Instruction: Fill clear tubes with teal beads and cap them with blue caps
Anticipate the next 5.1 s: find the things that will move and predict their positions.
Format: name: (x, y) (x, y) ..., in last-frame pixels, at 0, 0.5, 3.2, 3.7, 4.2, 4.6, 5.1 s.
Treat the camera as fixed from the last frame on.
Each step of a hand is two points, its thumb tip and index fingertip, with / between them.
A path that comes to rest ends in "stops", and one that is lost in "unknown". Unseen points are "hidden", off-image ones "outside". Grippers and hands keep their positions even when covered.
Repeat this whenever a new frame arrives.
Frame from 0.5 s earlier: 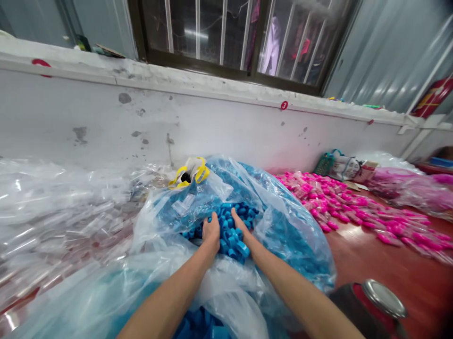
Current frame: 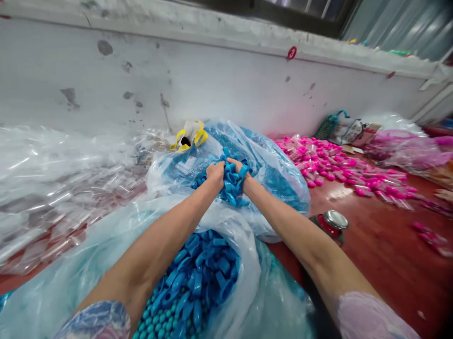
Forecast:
handful of blue caps: (217, 188) (202, 198) (195, 289) hidden hidden hidden hidden
large clear plastic bag of teal beads: (177, 278) (177, 278) (189, 330) (182, 332) (174, 334) outside outside

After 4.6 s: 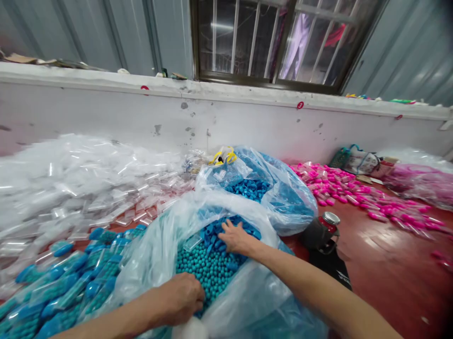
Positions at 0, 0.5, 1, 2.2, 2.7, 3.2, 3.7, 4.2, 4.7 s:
large clear plastic bag of teal beads: (209, 268) (203, 285) (197, 291) stops
clear tube of teal beads: hidden hidden hidden (204, 287) (204, 278) (202, 278) stops
blue cap: hidden hidden hidden hidden hidden (219, 249) (212, 256) (208, 263) (205, 263)
left hand: (198, 304)/(195, 315) (177, 298)/(175, 311) (184, 260)/(184, 250) (212, 283)/(211, 280) (208, 269)/(206, 269) (206, 269)/(205, 269) (206, 269)/(208, 261) (207, 270)/(209, 263) (205, 266)/(210, 254)
right hand: (227, 247)/(223, 240) (244, 249)/(234, 246) (201, 245)/(193, 243) (227, 263)/(222, 261) (215, 248)/(212, 246) (220, 257)/(219, 253) (216, 261)/(210, 256) (214, 264)/(208, 259) (214, 267)/(203, 265)

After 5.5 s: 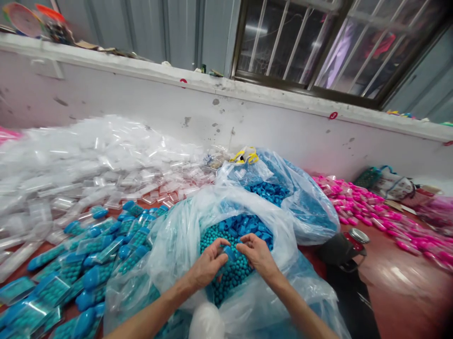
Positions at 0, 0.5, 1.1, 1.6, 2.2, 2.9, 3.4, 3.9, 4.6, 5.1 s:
clear tube of teal beads: (224, 259) (223, 261) (224, 267) (139, 247) hidden hidden hidden hidden hidden hidden
blue cap: (228, 252) (227, 251) (225, 255) (152, 235) hidden hidden hidden hidden hidden hidden
clear tube of teal beads: hidden hidden hidden hidden hidden (212, 264) (215, 262) (227, 270) (224, 261) (219, 265)
left hand: (230, 254)/(230, 247) (229, 254)/(225, 243) (233, 257)/(232, 255) (154, 238)/(154, 222) (191, 275)/(200, 276) (207, 263)/(215, 256) (208, 253)/(212, 248) (231, 277)/(231, 272) (229, 261)/(229, 255) (218, 267)/(225, 264)
right hand: (236, 245)/(238, 248) (221, 282)/(225, 244) (216, 282)/(222, 245) (226, 271)/(225, 272) (199, 298)/(191, 289) (216, 268)/(215, 268) (229, 258)/(222, 247) (245, 240)/(243, 235) (244, 240)/(241, 237) (245, 251)/(247, 252)

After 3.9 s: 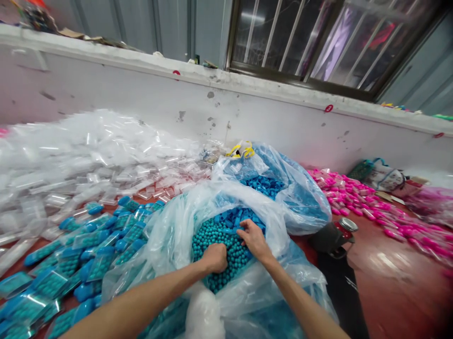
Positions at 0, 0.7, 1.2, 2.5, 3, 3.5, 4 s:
clear tube of teal beads: (222, 259) (218, 250) (215, 254) (227, 249) (223, 249) (223, 252) (220, 244)
blue cap: hidden hidden hidden (240, 236) (237, 236) (227, 243) (223, 235)
left hand: (226, 265)/(226, 260) (223, 250)/(224, 245) (213, 256)/(220, 253) (232, 246)/(227, 242) (230, 245)/(226, 244) (229, 246)/(227, 235) (229, 244)/(227, 233)
right hand: (239, 230)/(238, 226) (238, 230)/(236, 228) (239, 241)/(240, 242) (241, 240)/(237, 233) (242, 243)/(234, 236) (234, 245)/(234, 257) (237, 242)/(232, 236)

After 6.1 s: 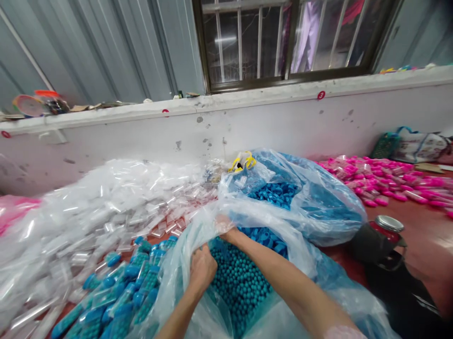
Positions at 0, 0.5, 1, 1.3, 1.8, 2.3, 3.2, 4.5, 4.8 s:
large clear plastic bag of teal beads: (251, 282) (247, 287) (238, 305) stops
clear tube of teal beads: hidden hidden hidden hidden (235, 285) (239, 283) (246, 280) (238, 281) (239, 284)
blue cap: hidden hidden hidden hidden hidden hidden (259, 278) (243, 267) (242, 276)
left hand: (204, 258)/(206, 246) (214, 251)/(219, 242) (212, 262)/(218, 244) (213, 262)/(220, 245) (226, 293)/(229, 290) unknown

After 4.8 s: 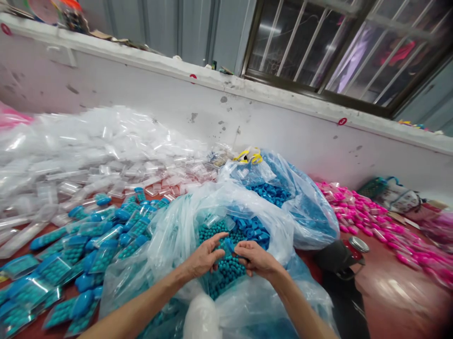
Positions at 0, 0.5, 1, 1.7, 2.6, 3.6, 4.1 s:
clear tube of teal beads: (224, 252) (226, 260) (224, 259) (221, 256) (144, 222) hidden hidden
blue cap: (229, 246) (231, 255) (229, 252) (223, 246) (153, 211) hidden hidden
clear tube of teal beads: hidden hidden hidden hidden hidden (243, 252) (233, 257)
left hand: (225, 253)/(228, 235) (228, 259)/(235, 251) (226, 255)/(231, 246) (226, 250)/(224, 238) (150, 232)/(160, 215) (242, 256)/(237, 255) (235, 248)/(228, 252)
right hand: (232, 250)/(236, 256) (236, 261)/(238, 265) (232, 255)/(237, 259) (216, 280)/(221, 240) (228, 263)/(223, 256) (253, 236)/(250, 226) (244, 232)/(242, 222)

